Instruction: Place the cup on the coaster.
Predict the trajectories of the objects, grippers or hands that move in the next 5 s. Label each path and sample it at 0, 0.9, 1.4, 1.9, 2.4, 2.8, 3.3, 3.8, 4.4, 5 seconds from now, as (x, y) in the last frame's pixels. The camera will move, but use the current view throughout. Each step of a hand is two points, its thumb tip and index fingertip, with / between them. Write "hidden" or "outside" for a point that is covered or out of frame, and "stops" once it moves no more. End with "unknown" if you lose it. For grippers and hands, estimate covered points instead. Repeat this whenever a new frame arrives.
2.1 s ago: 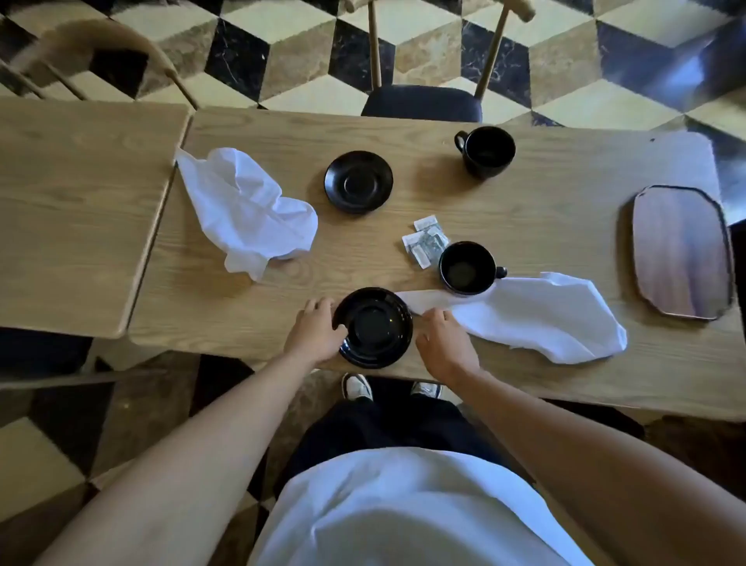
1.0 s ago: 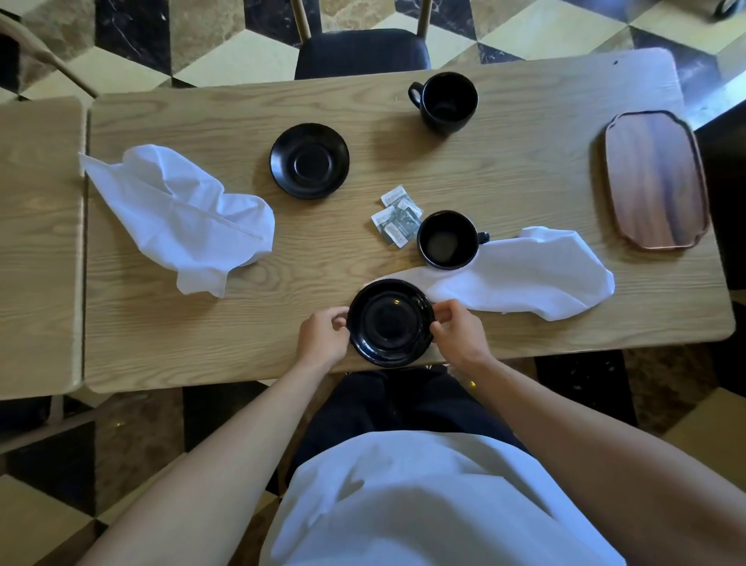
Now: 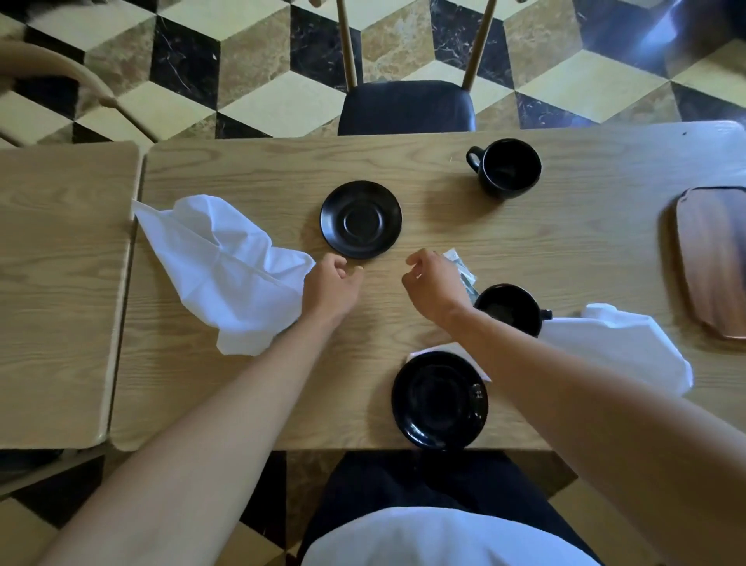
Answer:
black saucer: (360, 219) (402, 189) (424, 183) stops
black cup: (509, 168) (509, 168) (509, 168) (509, 168) (513, 161) (458, 137) (429, 169) stops
left hand: (356, 264)/(344, 260) (357, 203)/(372, 191) (382, 192)/(384, 184) (453, 161)/(463, 143) (479, 169)/(496, 139) (426, 166)/(431, 122) (406, 196)/(401, 159) (406, 199)/(398, 162) (400, 208)/(379, 170) (462, 295)/(462, 290)
right hand: (413, 268)/(411, 256) (446, 198)/(438, 208) (466, 190)/(454, 210) (528, 212)/(529, 194) (541, 189)/(532, 156) (493, 161)/(473, 129) (462, 185)/(444, 163) (455, 192)/(444, 164) (491, 197)/(492, 182) (565, 316)/(550, 299)

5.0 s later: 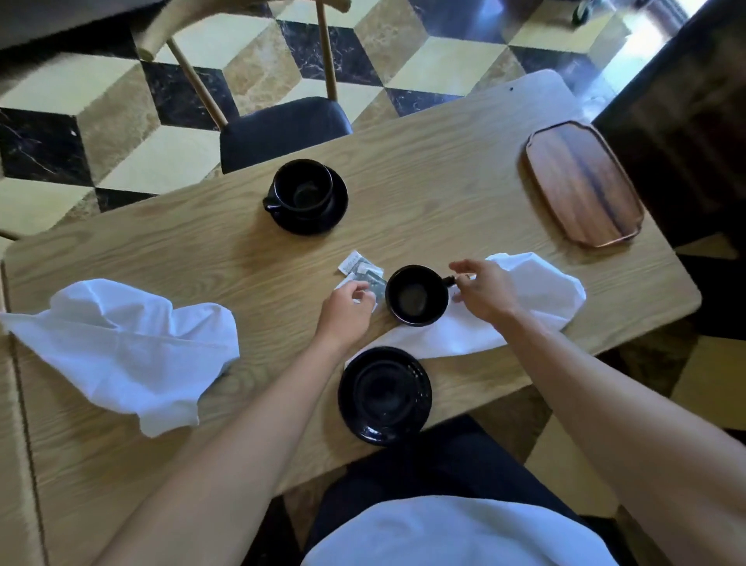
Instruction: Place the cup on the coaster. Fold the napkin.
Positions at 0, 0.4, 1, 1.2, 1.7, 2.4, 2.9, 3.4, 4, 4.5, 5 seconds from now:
black cup: (416, 295) (414, 294) (380, 346) (374, 383) (379, 390) (380, 395) stops
white cloth napkin: (134, 350) (134, 350) (134, 350) (134, 350) (134, 350) (134, 350) (134, 350) (134, 350) (134, 350) (145, 345) (170, 335)
left hand: (370, 293)/(371, 287) (385, 298)/(395, 286) (346, 353)/(358, 357) (339, 387)/(350, 384) (345, 394)/(351, 388) (346, 395)/(357, 392) (311, 386)/(312, 379) (204, 427)/(200, 416) (128, 402)/(141, 366) (126, 381)/(121, 377) outside
right hand: (466, 279)/(451, 268) (461, 284)/(441, 274) (432, 338)/(412, 325) (422, 376)/(405, 363) (431, 385)/(412, 369) (433, 386)/(412, 369) (389, 346)/(383, 327) (289, 368)/(283, 344) (206, 369)/(212, 329) (174, 359)/(178, 368) (113, 265)/(170, 291)

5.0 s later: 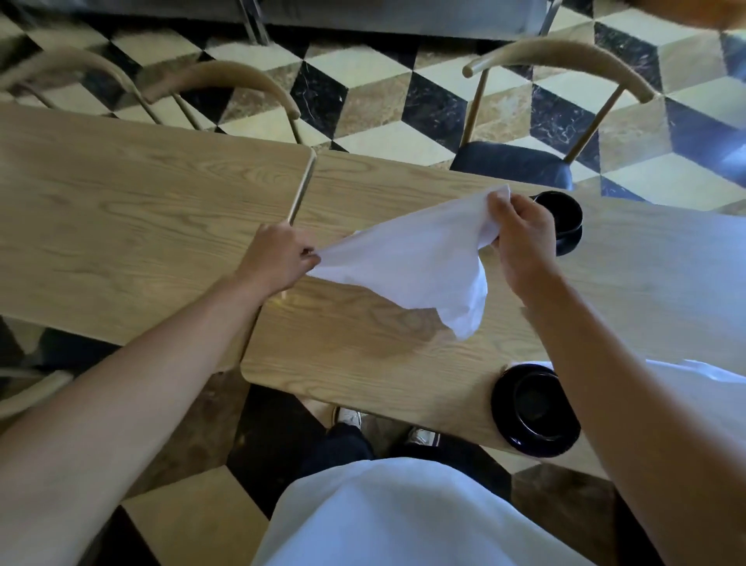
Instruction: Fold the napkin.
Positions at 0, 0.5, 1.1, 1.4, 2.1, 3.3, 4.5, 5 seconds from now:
white cloth napkin: (420, 259) (391, 219) (377, 60) (365, 105) (355, 307) (369, 306) stops
left hand: (311, 257)/(304, 260) (239, 191)/(235, 201) outside (174, 59)/(192, 80) (238, 279)/(246, 292) (296, 234)/(294, 240) (296, 238)/(296, 237) (296, 232)/(298, 230)
right hand: (491, 192)/(493, 227) (495, 150)/(493, 185) outside (550, 94)/(537, 111) (470, 321)/(465, 329) (471, 275)/(469, 281) (467, 280)/(466, 275) (471, 279)/(473, 277)

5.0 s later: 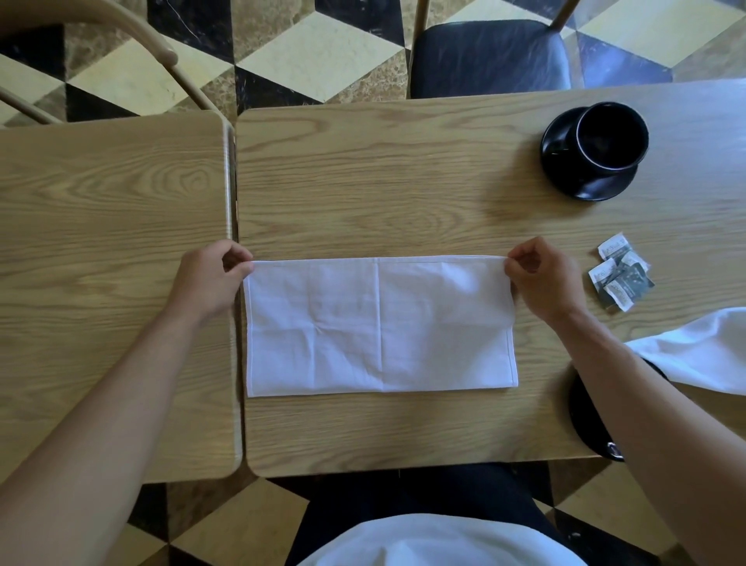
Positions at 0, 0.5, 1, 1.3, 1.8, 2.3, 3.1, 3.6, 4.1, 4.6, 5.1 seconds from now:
white cloth napkin: (380, 326) (371, 305) (369, 302) (370, 302) (369, 303) (367, 304) (390, 313) (381, 311) (311, 310) (295, 314) (292, 312)
left hand: (248, 264)/(250, 259) (234, 259)/(241, 261) (337, 300)/(320, 263) (314, 317)/(287, 278) (338, 341)/(323, 304) (311, 356)/(280, 314) (478, 288)/(496, 302) (465, 226)/(464, 241) (252, 227)/(264, 241) (211, 251)/(230, 255) (204, 286)/(216, 273)
right hand: (509, 264)/(512, 261) (486, 225)/(487, 224) (389, 267)/(391, 232) (435, 281)/(448, 239) (366, 334)/(370, 295) (443, 322)/(449, 282) (506, 343)/(506, 348) (473, 344)/(481, 346) (305, 378)/(303, 375) (244, 376)/(238, 369) (290, 381)/(274, 364)

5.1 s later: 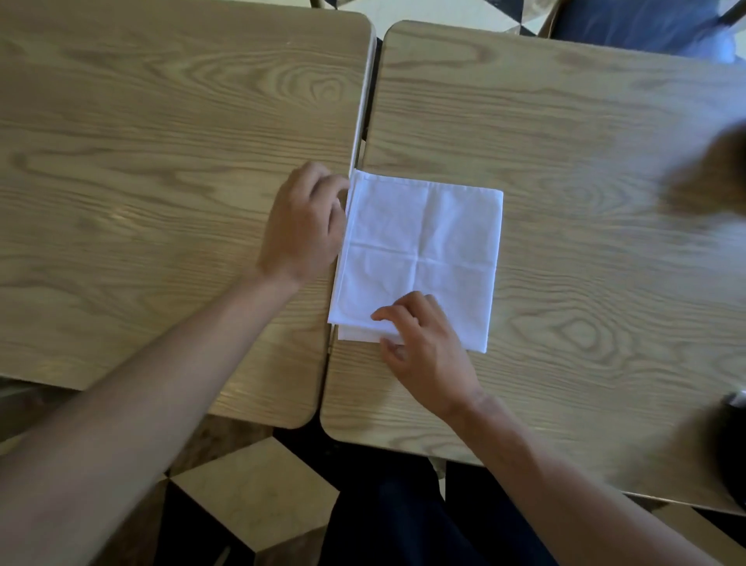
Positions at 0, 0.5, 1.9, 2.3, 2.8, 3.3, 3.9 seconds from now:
white cloth napkin: (418, 259) (419, 261) (421, 267) (425, 266) (421, 269) (422, 269) (434, 260)
left hand: (327, 205)/(342, 193) (340, 303)/(327, 301) (417, 283)/(403, 237) (440, 242)/(416, 195) (425, 211)/(399, 160) (400, 196)/(394, 173) (390, 215)/(393, 185)
right hand: (395, 338)/(382, 315) (471, 346)/(469, 316) (437, 280)/(462, 232) (464, 235)/(489, 191) (504, 192)/(514, 170) (503, 205)/(501, 190) (513, 199)/(521, 197)

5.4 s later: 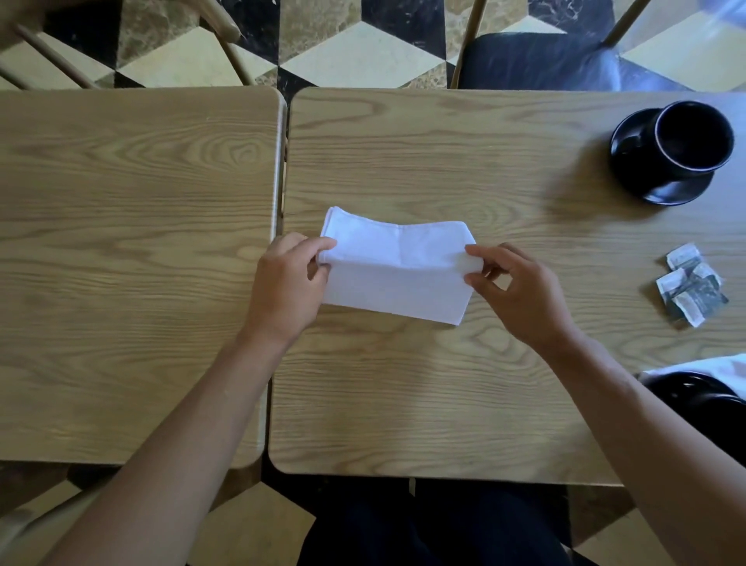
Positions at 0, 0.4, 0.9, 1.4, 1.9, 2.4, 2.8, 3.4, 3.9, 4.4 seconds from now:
white cloth napkin: (399, 268) (427, 300) (425, 305) (422, 305) (424, 306) (433, 319) (427, 334) (421, 359) (422, 358) (440, 326)
left hand: (318, 266)/(329, 242) (351, 283)/(348, 277) (361, 295)/(351, 274) (422, 307)/(391, 265) (422, 310)/(397, 260) (384, 311)/(363, 290) (423, 382)/(401, 391) (385, 418)/(372, 434) (397, 310)/(384, 294) (415, 316)/(400, 277)
right hand: (472, 277)/(469, 251) (518, 269)/(511, 273) (496, 279)/(501, 268) (440, 306)/(451, 265) (467, 291)/(470, 272) (492, 358)/(507, 379) (461, 398)/(456, 412) (461, 416)/(482, 456) (447, 326)/(450, 334) (465, 304)/(453, 280)

